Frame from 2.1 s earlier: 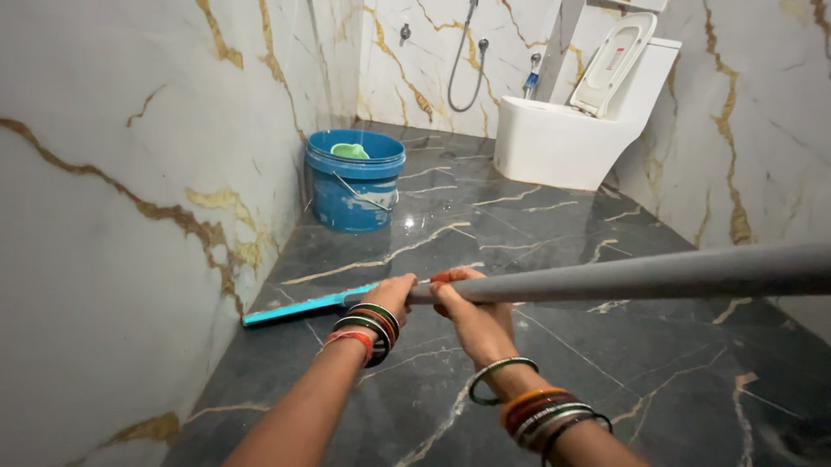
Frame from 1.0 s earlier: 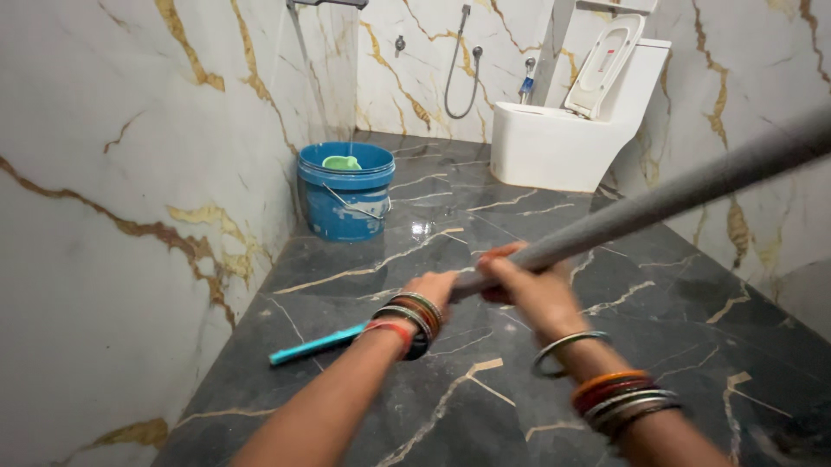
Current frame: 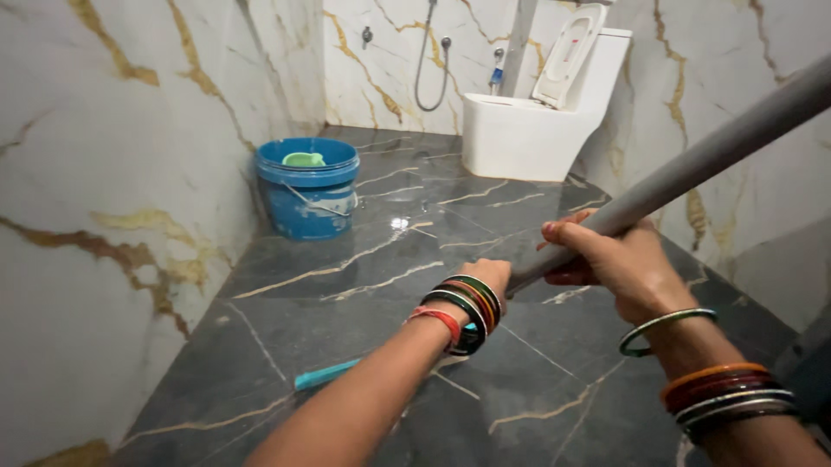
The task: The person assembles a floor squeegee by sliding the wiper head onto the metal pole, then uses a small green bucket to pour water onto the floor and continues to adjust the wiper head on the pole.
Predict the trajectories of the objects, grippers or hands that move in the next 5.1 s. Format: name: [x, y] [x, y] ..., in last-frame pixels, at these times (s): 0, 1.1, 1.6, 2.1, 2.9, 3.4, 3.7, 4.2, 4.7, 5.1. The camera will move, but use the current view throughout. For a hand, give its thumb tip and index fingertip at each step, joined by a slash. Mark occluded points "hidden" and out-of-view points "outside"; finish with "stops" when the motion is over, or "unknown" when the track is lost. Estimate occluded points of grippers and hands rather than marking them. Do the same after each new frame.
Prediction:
floor squeegee with grey pole and turquoise head: [587, 231] [629, 244] [624, 242] [587, 260] [601, 236] [460, 259] [411, 285] [444, 301] [358, 305] [441, 305]
left hand: [496, 301]/[503, 281] [537, 314]/[544, 291] [543, 307]/[547, 285] [529, 306]/[532, 280] [573, 297]/[569, 269] [493, 276]/[491, 269] [451, 294]/[451, 297] [483, 305]/[484, 305] [383, 295]/[384, 302] [468, 293]/[461, 297]
right hand: [554, 230]/[552, 236] [587, 239]/[591, 252] [579, 235]/[591, 244] [555, 279]/[556, 266] [586, 250]/[605, 242] [539, 313]/[529, 271] [466, 344]/[465, 317] [506, 336]/[497, 304] [414, 346]/[415, 323] [489, 326]/[485, 310]

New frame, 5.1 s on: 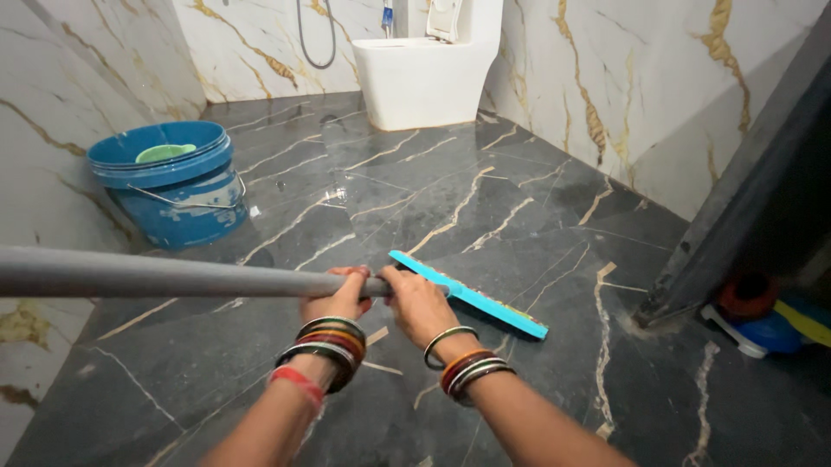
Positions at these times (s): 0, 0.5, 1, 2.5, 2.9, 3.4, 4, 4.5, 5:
floor squeegee with grey pole and turquoise head: [331, 285] [169, 271] [318, 245] [349, 265] [437, 242] [378, 241] [336, 168] [373, 182] [266, 156]
left hand: [360, 265]/[354, 271] [207, 249]/[218, 260] [358, 235]/[351, 240] [384, 251]/[379, 256] [479, 234]/[471, 240] [414, 245]/[414, 241] [371, 172]/[373, 182] [407, 187]/[400, 190] [304, 155]/[302, 173]
right hand: [387, 296]/[380, 280] [266, 313]/[263, 292] [374, 277]/[370, 257] [419, 292]/[415, 271] [487, 270]/[488, 243] [439, 272]/[435, 253] [391, 242]/[393, 219] [417, 234]/[408, 215] [311, 237]/[326, 220]

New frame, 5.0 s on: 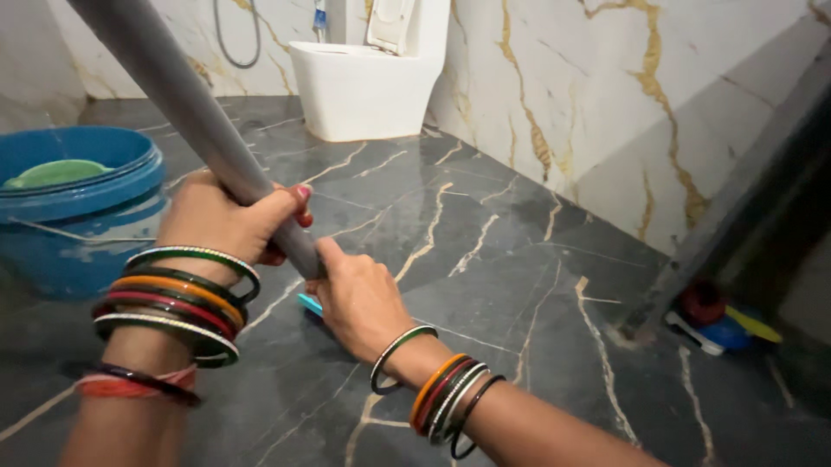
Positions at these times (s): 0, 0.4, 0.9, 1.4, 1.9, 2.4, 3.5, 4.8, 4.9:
floor squeegee with grey pole and turquoise head: [253, 192] [334, 213] [214, 224] [376, 228] [348, 200] [421, 204] [423, 172] [477, 161] [484, 161]
left hand: [309, 192]/[302, 212] [371, 213]/[355, 217] [270, 214]/[263, 232] [409, 222]/[408, 223] [397, 194]/[388, 208] [463, 191]/[450, 201] [464, 191]/[460, 171] [515, 179]/[507, 164] [523, 175]/[513, 163]
right hand: [309, 283]/[324, 261] [368, 263]/[364, 241] [300, 291]/[310, 266] [420, 253]/[416, 230] [410, 255]/[414, 241] [462, 233]/[461, 221] [470, 238]/[477, 227] [505, 219]/[508, 209] [509, 215]/[511, 206]

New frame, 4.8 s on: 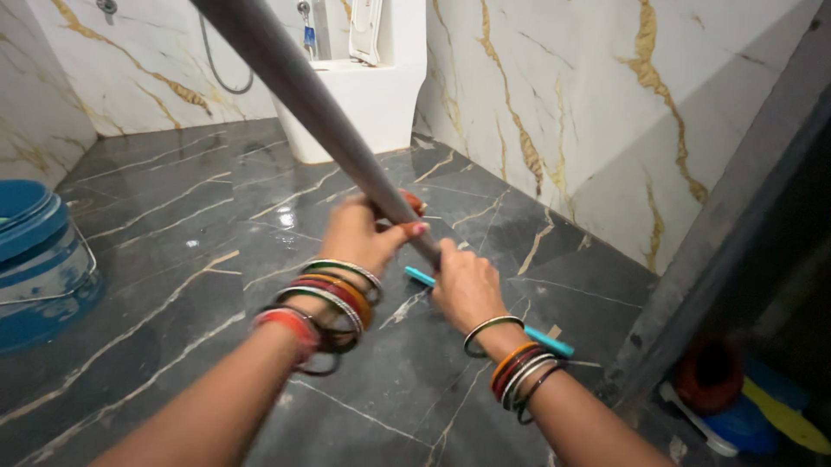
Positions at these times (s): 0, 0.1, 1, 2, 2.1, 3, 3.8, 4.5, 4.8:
floor squeegee with grey pole and turquoise head: [390, 204] [402, 202] [320, 176] [230, 221] [179, 216] [290, 227] [266, 227] [447, 236] [472, 237]
left hand: [423, 229]/[417, 209] [438, 223]/[428, 206] [335, 166]/[336, 171] [237, 218]/[234, 220] [183, 206]/[177, 210] [291, 223]/[296, 225] [268, 213]/[270, 215] [471, 227]/[468, 223] [510, 226]/[502, 224]
right hand: [442, 269]/[446, 257] [449, 264]/[453, 252] [438, 230]/[425, 215] [342, 267]/[335, 258] [296, 262]/[292, 257] [411, 275]/[411, 268] [381, 273]/[385, 254] [558, 238]/[552, 231] [579, 250]/[575, 243]

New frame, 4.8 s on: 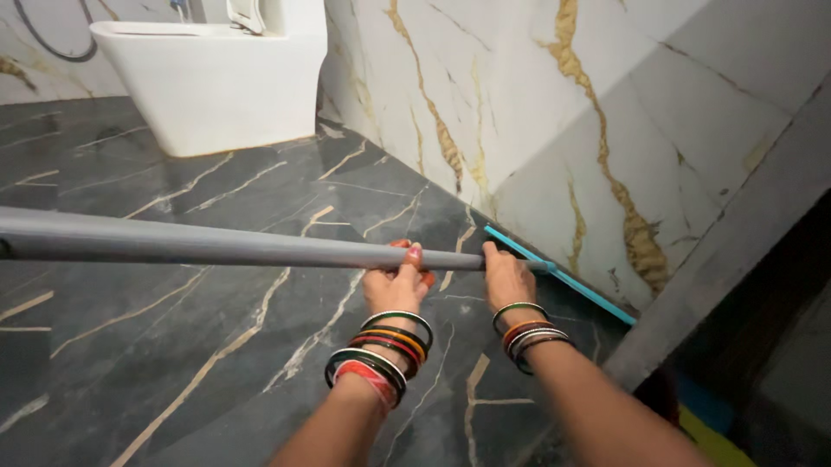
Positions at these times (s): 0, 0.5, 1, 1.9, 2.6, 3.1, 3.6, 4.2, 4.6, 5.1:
floor squeegee with grey pole and turquoise head: [377, 257] [235, 234] [235, 215] [133, 196] [355, 249] [288, 257] [65, 263] [3, 268] outside outside
left hand: [417, 246]/[408, 243] [258, 230]/[257, 223] [249, 203]/[252, 205] [144, 181]/[149, 190] [388, 243]/[385, 238] [315, 251]/[318, 248] [74, 243]/[82, 257] [44, 258]/[44, 260] [43, 264]/[43, 270] [48, 233]/[6, 231]
right hand: [494, 261]/[490, 253] [389, 268]/[390, 265] [401, 244]/[400, 242] [311, 259]/[319, 258] [480, 266]/[477, 256] [424, 283]/[431, 270] [248, 291]/[244, 267] [198, 315]/[191, 273] [182, 316]/[173, 270] [84, 255]/[72, 209]

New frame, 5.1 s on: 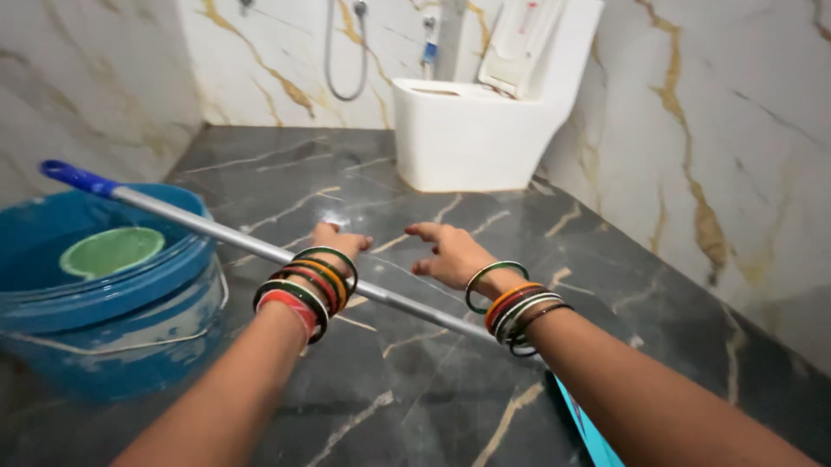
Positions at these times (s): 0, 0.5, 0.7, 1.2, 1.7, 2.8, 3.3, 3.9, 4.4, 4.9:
small green plastic bucket (mug): [112, 252] [112, 252] [112, 252] [112, 252] [124, 234] [65, 239] outside [485, 240] [763, 372] [716, 354]
left hand: [369, 239]/[335, 228] [351, 230]/[331, 211] [311, 213]/[300, 194] [142, 231]/[125, 217] [137, 231]/[138, 247] [67, 196]/[66, 211] outside/[43, 177] [432, 217]/[471, 229] [701, 344]/[689, 376] [628, 324]/[648, 352]
right hand: [418, 271]/[411, 228] [376, 236]/[370, 212] [339, 218]/[332, 199] [154, 246]/[157, 231] [179, 277]/[190, 271] [122, 250]/[125, 216] [48, 194]/[25, 167] [521, 237]/[521, 214] [810, 345]/[803, 333] [759, 328]/[758, 317]

